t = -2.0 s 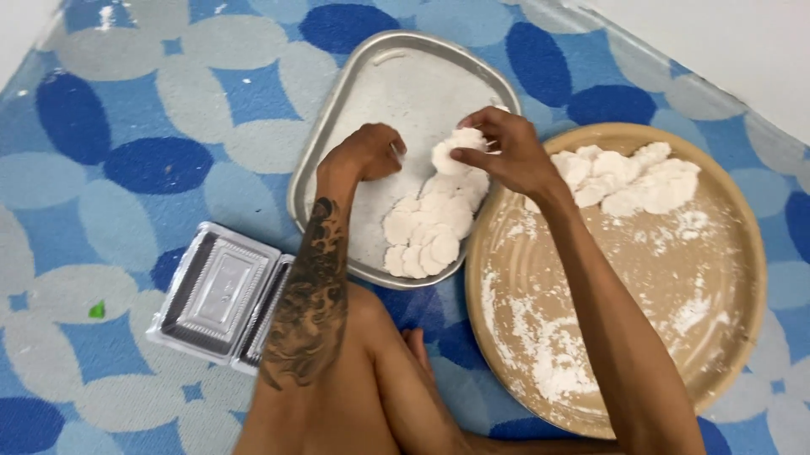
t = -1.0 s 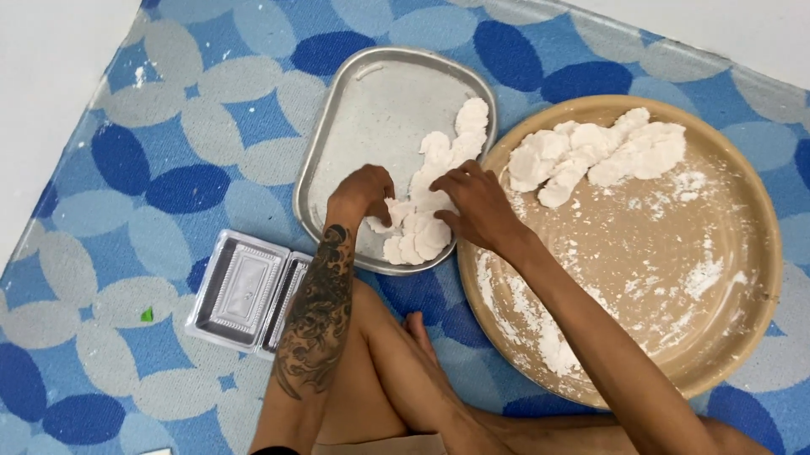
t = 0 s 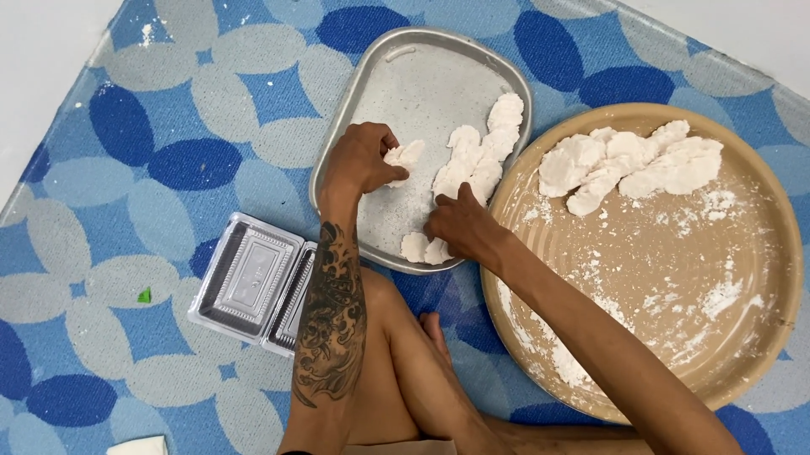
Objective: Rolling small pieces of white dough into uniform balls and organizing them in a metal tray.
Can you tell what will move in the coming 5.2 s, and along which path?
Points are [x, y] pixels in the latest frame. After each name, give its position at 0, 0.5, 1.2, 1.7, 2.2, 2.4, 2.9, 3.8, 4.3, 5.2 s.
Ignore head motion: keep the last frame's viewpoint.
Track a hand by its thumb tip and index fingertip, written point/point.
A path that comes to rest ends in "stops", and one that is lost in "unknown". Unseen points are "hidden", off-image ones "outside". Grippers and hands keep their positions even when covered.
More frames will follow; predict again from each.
small bunch of white dough discs: [402, 159] [439, 155] [612, 196] [601, 198] hidden hidden hidden hidden hidden hidden
bunch of white dough discs: [440, 243] [513, 202] [640, 209] stops
clump of overlapping white dough discs: [505, 120] [505, 120] [505, 120] [505, 120] [505, 120] [505, 129] [502, 142] [704, 191] [694, 196] [683, 202]
handful of white dough discs: [463, 152] [463, 152] [463, 152] [463, 152] [463, 152] [463, 152] [463, 152] [463, 152] [463, 152] [465, 191]
handful of white dough discs: [477, 177] [477, 177] [477, 177] [477, 177] [477, 177] [477, 177] [477, 177] [477, 177] [477, 177] [477, 196]
left hand: [398, 177]/[393, 156] [443, 171]/[436, 149] [629, 219]/[625, 193] [611, 207]/[622, 177] [481, 172]/[478, 151] [486, 185]/[482, 164] [472, 180]/[468, 160] [491, 159]/[493, 143] [466, 188]/[461, 155] [440, 206]/[474, 155]
right hand: [460, 240]/[437, 240] [506, 210]/[522, 197] [635, 216]/[663, 207] [651, 236]/[668, 222] [517, 164]/[518, 130] [506, 156]/[506, 98] [508, 166]/[502, 127] [685, 208]/[715, 185] [683, 211]/[707, 175] [473, 221]/[486, 165]

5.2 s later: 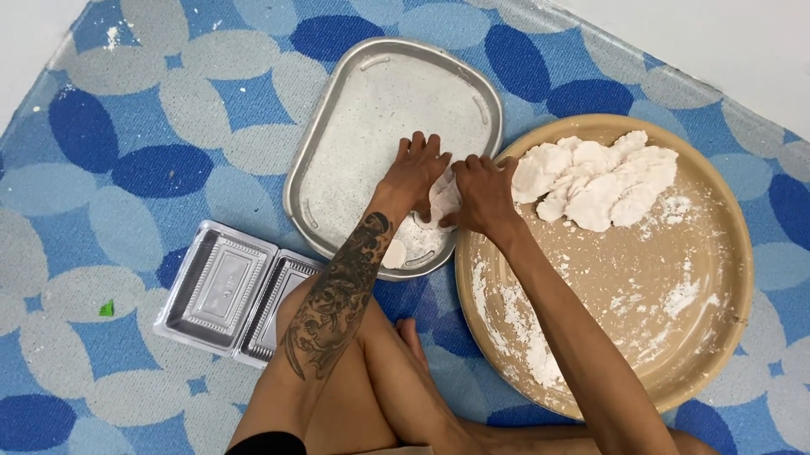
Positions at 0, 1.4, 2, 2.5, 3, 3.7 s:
handful of white dough discs: [437, 196] [402, 184] [544, 196] [537, 203] [542, 195] [548, 185]
handful of white dough discs: [449, 200] [472, 176] [675, 227] [654, 215] [710, 206] [710, 206]
left hand: [414, 211]/[444, 161] [411, 194]/[399, 166] [531, 207]/[547, 183] [527, 202]/[559, 161] [448, 177]/[452, 127] [405, 167]/[395, 132]
right hand: [446, 225]/[456, 170] [452, 193]/[467, 160] [656, 241]/[682, 214] [641, 223]/[651, 195] [505, 208]/[502, 191] [404, 264]/[392, 244]

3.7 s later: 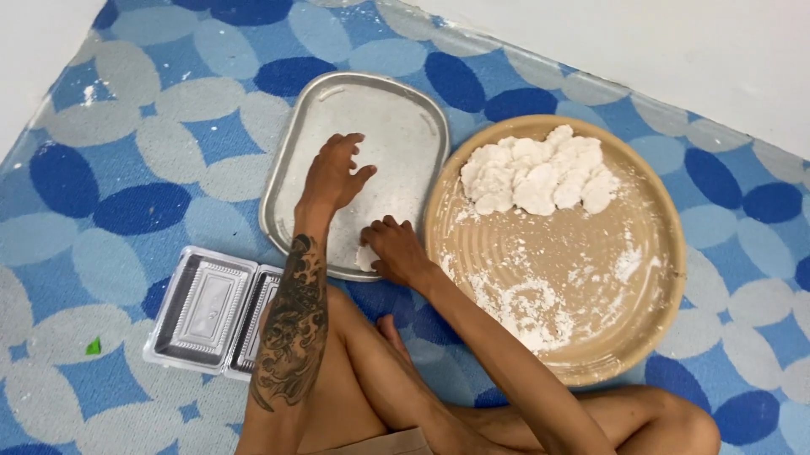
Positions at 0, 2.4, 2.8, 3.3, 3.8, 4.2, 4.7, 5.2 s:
rectangular metal tray: [354, 174] [354, 174] [354, 174] [354, 174] [354, 174] [354, 174] [363, 168] [391, 166]
large round tan tray: [554, 250] [584, 240] [586, 243] [616, 225] [619, 219] [619, 238] stops
single white dough disc: [367, 257] [631, 194] stops
left hand: [368, 171]/[358, 141] [455, 216]/[456, 185] [452, 215]/[456, 183] [480, 227]/[489, 187] [485, 203]/[491, 164] [339, 135]/[327, 109] [280, 153]/[275, 151] [305, 151]/[305, 145]
right hand: [379, 264]/[367, 245] outside outside outside/[791, 251] outside/[767, 169] [459, 205]/[458, 192] [446, 183]/[458, 173] [474, 195]/[488, 194]

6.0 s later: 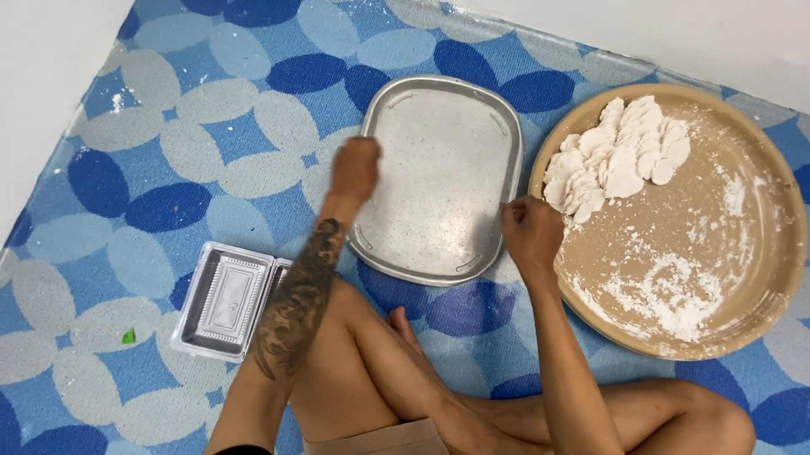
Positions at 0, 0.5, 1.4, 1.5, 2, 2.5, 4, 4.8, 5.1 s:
clear plastic clamshell container: [259, 307] [259, 307] [259, 307] [259, 307] [261, 300] [285, 260] [434, 205] [429, 231] [434, 240]
left hand: [377, 158]/[376, 160] [586, 229]/[578, 240] [463, 197]/[465, 184] [418, 194]/[419, 183] [249, 262]/[249, 242] [231, 241]/[224, 248] [368, 181]/[360, 178] [373, 210]/[362, 214] [379, 221]/[369, 214]
right hand: [506, 210]/[511, 212] [612, 241]/[617, 252] [476, 214]/[479, 198] [428, 216]/[425, 200] [305, 280]/[318, 265] [307, 226]/[314, 217] [498, 230]/[495, 226] [493, 263]/[491, 252] [490, 277]/[490, 269]

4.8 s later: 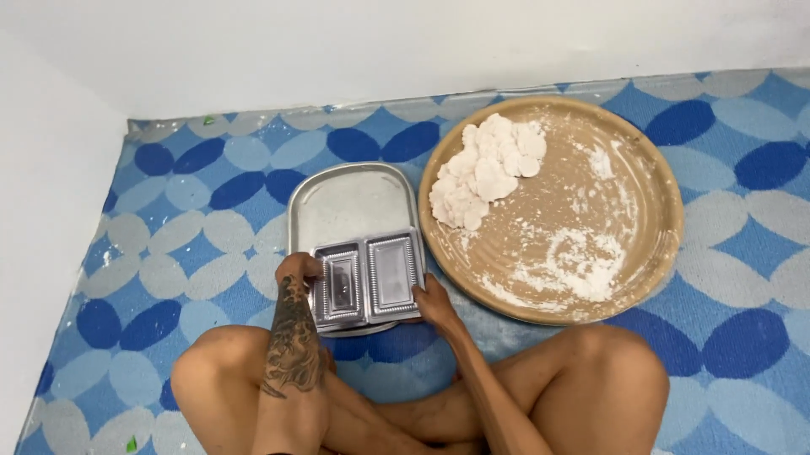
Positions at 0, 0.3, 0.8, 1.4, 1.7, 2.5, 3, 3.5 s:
clear plastic clamshell container: [366, 281] [368, 288] [363, 285] [350, 261] [359, 272] [342, 260] [340, 255] [334, 257]
left hand: [319, 275]/[312, 282] [324, 283]/[319, 280] [332, 284]/[324, 283] [311, 262]/[311, 267] [321, 268]/[323, 274] [326, 236]/[319, 223] [368, 237]/[369, 228] [380, 240]/[380, 228]
right hand: [410, 289]/[413, 283] [422, 306]/[427, 301] [419, 300]/[427, 293] [402, 287]/[409, 273] [415, 296]/[423, 285] [466, 232]/[468, 226] [481, 224]/[490, 201] [489, 220]/[498, 210]

